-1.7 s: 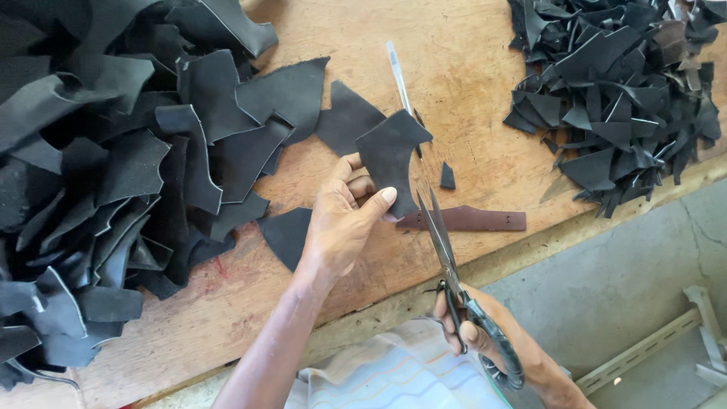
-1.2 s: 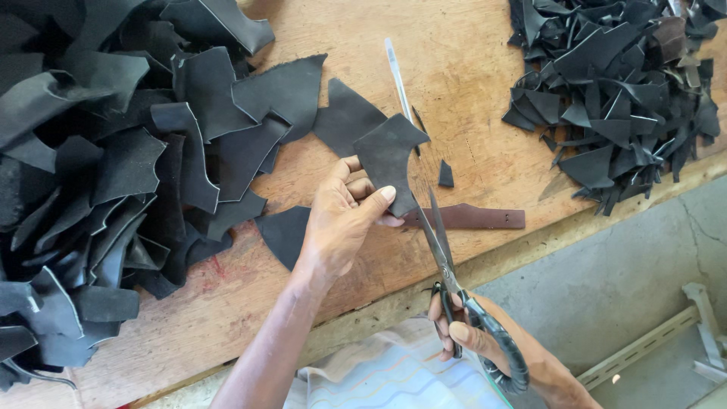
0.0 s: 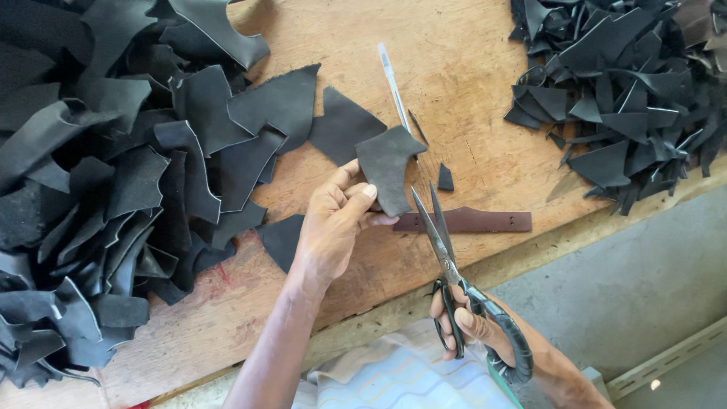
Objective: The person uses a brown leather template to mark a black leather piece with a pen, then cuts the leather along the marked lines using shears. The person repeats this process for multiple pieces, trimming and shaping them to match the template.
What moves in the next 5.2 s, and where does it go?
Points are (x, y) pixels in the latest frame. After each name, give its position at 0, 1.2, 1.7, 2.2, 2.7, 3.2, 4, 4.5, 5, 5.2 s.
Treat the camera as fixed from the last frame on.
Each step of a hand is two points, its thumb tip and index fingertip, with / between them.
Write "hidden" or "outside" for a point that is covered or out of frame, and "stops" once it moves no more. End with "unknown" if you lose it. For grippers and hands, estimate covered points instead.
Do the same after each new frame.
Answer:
black leather piece (rectangular strip): (387, 165) (412, 173) (401, 171) stops
left hand: (370, 185)/(375, 158) (404, 201)/(384, 141) (404, 215)/(399, 186) (403, 210)/(396, 175) (402, 211)/(380, 157) (401, 212)/(379, 153) (392, 203)/(379, 156) stops

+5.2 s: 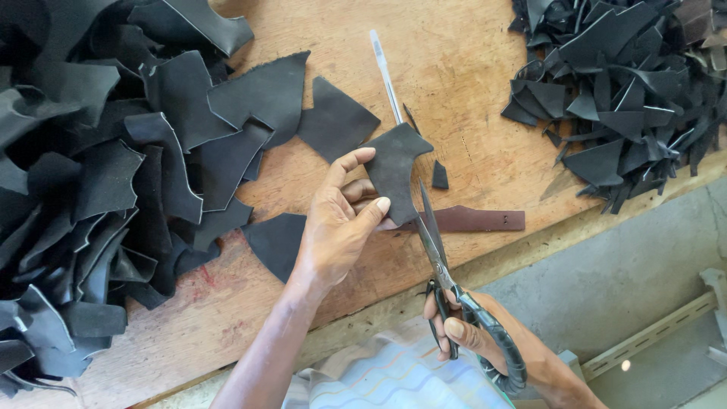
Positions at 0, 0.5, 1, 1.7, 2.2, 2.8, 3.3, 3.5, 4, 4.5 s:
black leather piece (rectangular strip): (393, 168) (388, 162) (384, 153) (389, 163) (388, 163) (390, 165) stops
left hand: (387, 198)/(373, 150) (382, 195)/(379, 155) (377, 186)/(375, 149) (390, 207)/(383, 160) (390, 207)/(382, 160) (392, 208)/(384, 161) (393, 208)/(386, 160) (391, 209)/(384, 162) (389, 206)/(378, 157) (389, 201)/(367, 153)
right hand: (449, 325)/(428, 319) (447, 326)/(428, 319) (449, 331)/(428, 320) (436, 315)/(434, 314) (428, 314)/(434, 315) (427, 310)/(437, 314) (426, 309)/(438, 315) (424, 309)/(437, 317) (424, 310)/(436, 319) (429, 315)/(440, 324)

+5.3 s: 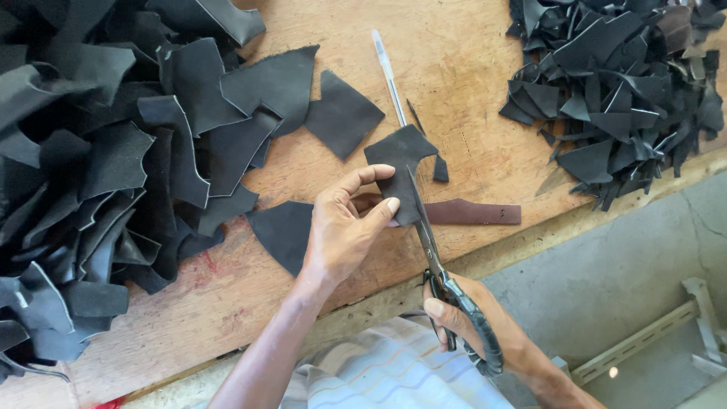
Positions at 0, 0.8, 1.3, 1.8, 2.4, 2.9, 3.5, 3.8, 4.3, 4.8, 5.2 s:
black-handled shears: (437, 275) (438, 277) (438, 277) (441, 269) (438, 270) (438, 268) (443, 263) stops
black leather piece (rectangular strip): (399, 169) (397, 170) (400, 174) (404, 180) (403, 180) (410, 190) (411, 189) (409, 191) (410, 191) (412, 196) (416, 195)

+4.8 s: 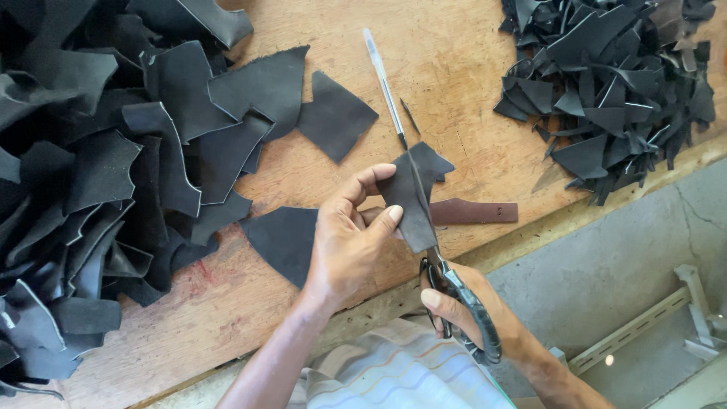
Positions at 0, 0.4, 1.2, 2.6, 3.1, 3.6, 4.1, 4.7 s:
black leather piece (rectangular strip): (408, 197) (412, 196) (426, 206) (385, 200) (385, 200) (383, 199) (383, 198) (387, 203)
left hand: (398, 210)/(392, 170) (403, 209)/(395, 167) (416, 216)/(406, 171) (388, 175)/(398, 183) (392, 176)/(403, 181) (389, 174)/(400, 180) (391, 174)/(400, 180) (394, 179)/(404, 188)

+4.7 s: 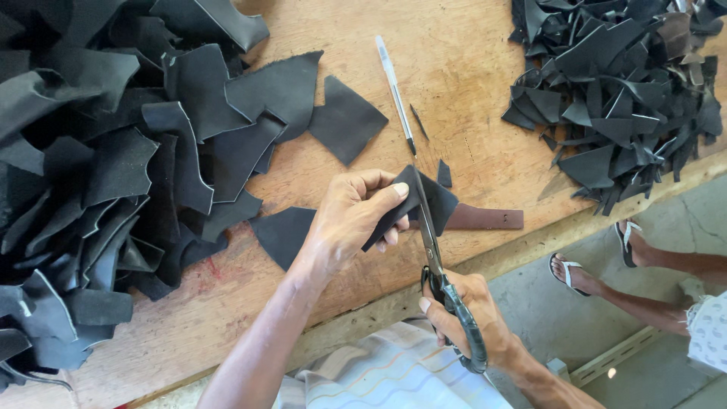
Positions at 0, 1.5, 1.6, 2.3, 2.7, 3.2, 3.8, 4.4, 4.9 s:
black-handled shears: (436, 269) (466, 254) (459, 255) (482, 238) (522, 156) (518, 104) (544, 148) (507, 154) (515, 188)
black leather piece (rectangular strip): (395, 209) (389, 177) (383, 168) (384, 175) (345, 198) (370, 188) stops
jagged black leather offcut with thin tail: hidden (425, 213) (425, 213) (425, 213) (425, 213) (447, 190) (463, 147) (465, 134) (480, 126)
brown leather template: (466, 217) (466, 217) (466, 217) (466, 217) (466, 217) (466, 217) (485, 171) (480, 170) (480, 209)
clear ballpoint pen: (396, 97) (396, 97) (396, 97) (396, 97) (396, 97) (396, 97) (401, 79) (378, 76) (378, 76)
small black leather scrap: (444, 175) (444, 175) (444, 175) (444, 175) (444, 175) (461, 161) (483, 145) (484, 146) hidden
left hand: (402, 185)/(412, 194) (370, 185)/(369, 169) (375, 184)/(371, 174) (367, 190)/(365, 160) (414, 226)/(411, 177) (432, 203)/(431, 177) (440, 133)/(446, 95) (445, 156)/(447, 123) (492, 133)/(527, 92)
right hand: (423, 303)/(435, 310) (443, 289)/(445, 290) (443, 294)/(440, 294) (451, 275)/(458, 266) (488, 200)/(527, 191) (478, 148)/(519, 132) (502, 187)/(533, 160) (498, 182)/(519, 158) (484, 220)/(516, 194)

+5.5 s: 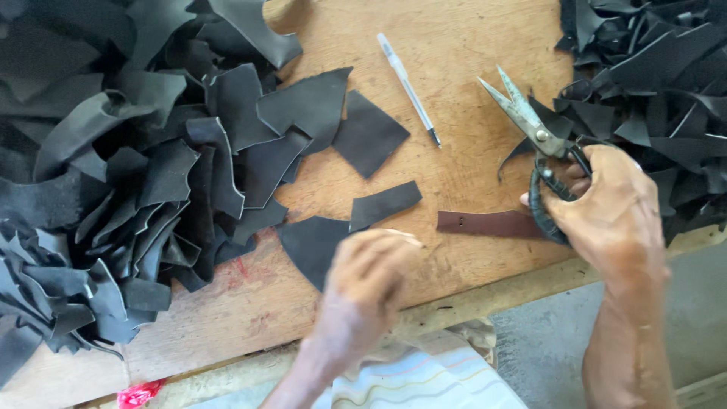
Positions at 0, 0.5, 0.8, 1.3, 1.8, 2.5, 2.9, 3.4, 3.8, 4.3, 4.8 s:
black-handled shears: (546, 144) (558, 140) (439, 169) (405, 206) (494, 258) (465, 297) (464, 287) (452, 281) (449, 278) stops
triangular black leather piece: (312, 247) (326, 249) (323, 253) (316, 250) (324, 238) (355, 187) (356, 166) (364, 158) (367, 165) stops
left hand: (400, 267)/(410, 240) (338, 272)/(291, 225) (323, 268)/(284, 227) (311, 263)/(281, 228) (303, 229)/(307, 205) (366, 205)/(364, 189) (347, 219)/(361, 190) (393, 182)/(390, 169) (399, 191)/(393, 175) (399, 194)/(394, 173) (402, 194)/(399, 180)
right hand: (530, 194)/(570, 164) (526, 189)/(570, 163) (442, 192)/(452, 163) (429, 219)/(419, 173) (476, 300)/(475, 282) (450, 330)/(463, 329) (448, 322)/(456, 323) (436, 319)/(443, 311) (431, 311)/(443, 308) (433, 309)/(444, 305) (433, 301)/(443, 305)

